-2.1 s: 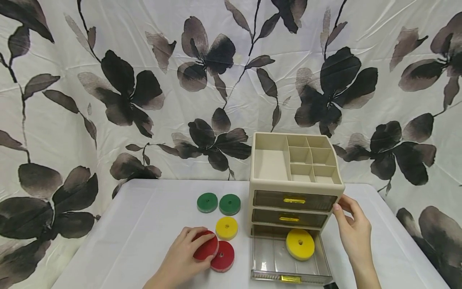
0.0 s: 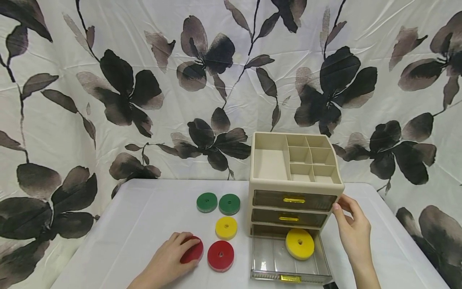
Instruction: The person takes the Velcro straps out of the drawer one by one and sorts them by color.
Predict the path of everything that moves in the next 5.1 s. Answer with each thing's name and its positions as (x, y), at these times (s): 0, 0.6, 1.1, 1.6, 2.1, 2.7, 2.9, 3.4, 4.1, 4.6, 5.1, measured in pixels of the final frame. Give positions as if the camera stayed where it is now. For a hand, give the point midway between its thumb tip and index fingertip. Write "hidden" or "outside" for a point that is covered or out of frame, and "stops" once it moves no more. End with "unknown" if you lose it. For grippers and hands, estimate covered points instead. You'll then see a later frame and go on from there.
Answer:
left hand: (194, 250) (201, 242) (217, 234) (232, 230) (247, 230) (266, 235) (274, 237) (289, 244) (297, 253) (298, 257) (297, 258)

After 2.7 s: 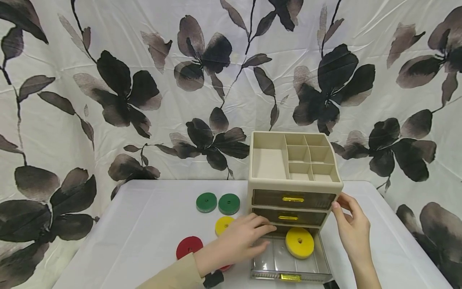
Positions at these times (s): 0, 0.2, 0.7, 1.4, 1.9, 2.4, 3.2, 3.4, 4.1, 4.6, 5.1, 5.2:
yellow Velcro strap roll: (300, 242) (300, 242) (300, 242) (300, 242) (302, 245) (300, 247) (296, 255) (294, 255) (285, 255) (282, 253) (271, 247) (267, 246)
left hand: (265, 234) (273, 236) (289, 243) (297, 252) (298, 256) (297, 257) (293, 262) (291, 262) (284, 257) (281, 251) (271, 246) (267, 246)

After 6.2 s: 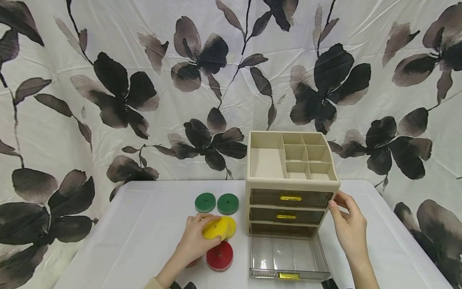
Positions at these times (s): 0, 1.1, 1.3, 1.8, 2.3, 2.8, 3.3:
yellow Velcro strap roll: (215, 230) (200, 223) stops
left hand: (215, 227) (198, 219) (199, 219) (200, 221) (200, 222) (196, 220) (202, 225)

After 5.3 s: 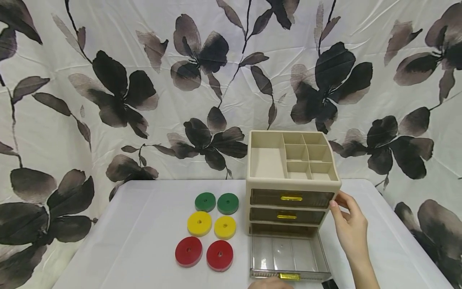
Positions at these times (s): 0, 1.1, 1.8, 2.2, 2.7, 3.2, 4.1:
clear plastic drawer with yellow handle: (288, 255) (288, 255) (290, 251) (289, 247) (287, 241) (285, 237) (284, 230)
left hand: outside outside (282, 284) (280, 276) (278, 266) (276, 254) (276, 238)

